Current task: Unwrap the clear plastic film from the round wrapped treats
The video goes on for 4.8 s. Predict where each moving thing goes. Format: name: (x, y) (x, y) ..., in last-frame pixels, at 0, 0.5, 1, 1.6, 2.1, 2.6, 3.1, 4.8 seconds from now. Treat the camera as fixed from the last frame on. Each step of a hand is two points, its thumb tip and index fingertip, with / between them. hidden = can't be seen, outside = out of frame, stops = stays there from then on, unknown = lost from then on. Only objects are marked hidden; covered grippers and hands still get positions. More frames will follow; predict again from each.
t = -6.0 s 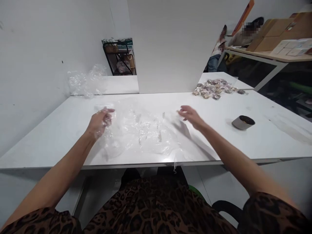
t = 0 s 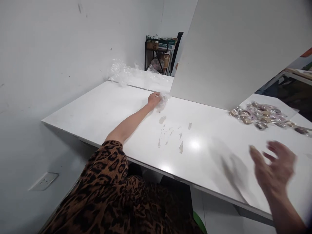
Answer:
clear plastic film: (163, 100) (177, 120) (187, 111) (180, 108) (176, 115) (187, 121) (190, 121) (243, 97)
round pink wrapped treat: hidden hidden hidden hidden hidden hidden (177, 120) (179, 130)
round reddish-brown wrapped treat: hidden hidden hidden hidden hidden hidden (188, 128) (173, 137)
left hand: (160, 98)/(161, 96) (171, 117)/(170, 118) (170, 116)/(174, 118) (174, 117)/(171, 117) (168, 111)/(166, 114) (178, 120)/(171, 112) (159, 112)/(157, 112) (214, 104)/(206, 108)
right hand: (232, 142)/(252, 132) (184, 117)/(184, 119) (203, 99)/(198, 103) (198, 101)/(192, 99) (204, 111)/(202, 118) (209, 110)/(207, 115) (227, 114)/(228, 121) outside/(277, 45)

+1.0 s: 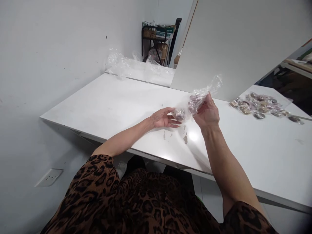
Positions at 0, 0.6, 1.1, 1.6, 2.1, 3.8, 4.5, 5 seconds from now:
clear plastic film: (194, 103) (189, 99) (186, 107) (202, 111) (202, 112) (285, 84) (239, 96) (199, 123)
round pink wrapped treat: hidden hidden hidden hidden (179, 113) (184, 123) stops
round reddish-brown wrapped treat: hidden hidden hidden hidden (190, 121) (178, 129) (185, 140) (185, 140)
left hand: (176, 109)/(178, 111) (179, 109)/(175, 110) (173, 104)/(170, 107) (183, 112)/(175, 105) (163, 105)/(161, 106) (221, 95)/(212, 100) (203, 74)/(197, 66) (182, 109)/(170, 104)
right hand: (208, 91)/(204, 95) (204, 92)/(197, 90) (208, 103)/(206, 109) (214, 101)/(213, 106) (230, 105)/(231, 112) outside/(302, 28) (232, 80)/(232, 88) (203, 114)/(199, 111)

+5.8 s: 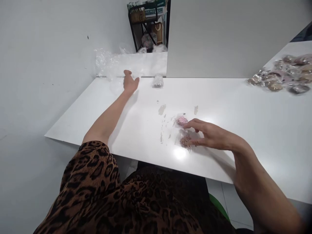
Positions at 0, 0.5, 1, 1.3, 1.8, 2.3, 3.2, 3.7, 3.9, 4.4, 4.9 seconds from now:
round pink wrapped treat: (182, 121) (182, 121) (182, 121) (179, 118) (203, 103) stops
round reddish-brown wrapped treat: (186, 141) (186, 137) (199, 119) (210, 115) stops
clear plastic film: (157, 82) (158, 80) (158, 98) (158, 100) (168, 103) (174, 106) (169, 110) (169, 107) (163, 106) (166, 111) (169, 112)
left hand: (139, 79)/(134, 74) (162, 85)/(161, 81) (160, 106)/(159, 101) (162, 107)/(160, 104) (165, 101)/(164, 101) (174, 109)/(173, 106) (168, 107)/(165, 107) (149, 94)/(151, 101) (145, 91)/(149, 94) (147, 89)/(149, 96) (143, 86)/(144, 90)
right hand: (186, 141)/(183, 130) (188, 144)/(188, 139) (196, 120)/(197, 114) (176, 121)/(173, 115) (176, 99)/(179, 99) (188, 95)/(186, 102) (174, 109)/(180, 104) (186, 97)/(181, 101) (192, 94)/(184, 101) (178, 111)/(182, 109) (185, 104)/(190, 98)

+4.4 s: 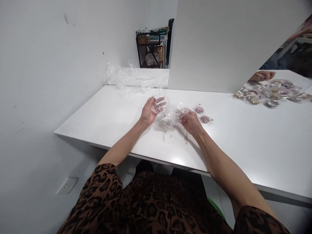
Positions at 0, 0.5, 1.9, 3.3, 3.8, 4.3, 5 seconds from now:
clear plastic film: (171, 112) (172, 113) (181, 111) (191, 107) (167, 108) (132, 67) (130, 81)
rectangular brown wrapped treat: hidden (166, 121) (174, 111) (179, 127) (177, 126) (177, 126) (178, 123)
rectangular brown wrapped treat: hidden (173, 109) (184, 103) (194, 129) stops
left hand: (154, 95)/(155, 101) (151, 93)/(151, 96) (177, 86)/(173, 93) (208, 69)/(201, 75) (168, 88)/(159, 93) (155, 86)/(151, 82) (183, 130)/(179, 119)
right hand: (178, 113)/(182, 113) (184, 109)/(188, 104) (212, 95)/(212, 96) (203, 100)/(198, 97) (193, 104)/(192, 100) (214, 99)/(215, 98) unknown

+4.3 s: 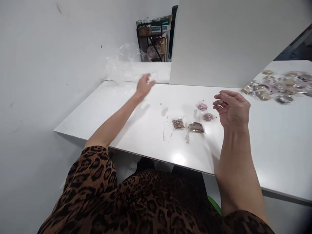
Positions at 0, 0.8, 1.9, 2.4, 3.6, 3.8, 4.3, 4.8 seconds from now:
round pink wrapped treat: (202, 107) (202, 107) (200, 105) (213, 111) hidden hidden hidden hidden
clear plastic film: (129, 60) (128, 76) hidden hidden hidden hidden hidden hidden
rectangular brown wrapped treat: (178, 124) (179, 121) (180, 119) (180, 119) (190, 128) (205, 126) hidden hidden
left hand: (155, 81)/(151, 77) (185, 128)/(180, 117) (184, 127)/(181, 114) (184, 126)/(182, 114) (190, 137)/(197, 118) (191, 138)/(195, 116) (179, 118)/(182, 108) (163, 93)/(156, 83)

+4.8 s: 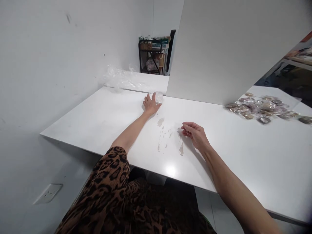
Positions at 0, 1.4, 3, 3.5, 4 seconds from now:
clear film bundle of treats: (158, 98) (180, 123) (189, 135) (183, 121) (179, 115)
left hand: (160, 104)/(154, 94) (167, 114)/(166, 116) (177, 126)/(174, 126) (164, 112)/(168, 115) (159, 108)/(165, 104)
right hand: (183, 125)/(183, 125) (195, 123)/(198, 125) (217, 115)/(212, 112) (195, 121)/(192, 117) (179, 130)/(180, 121)

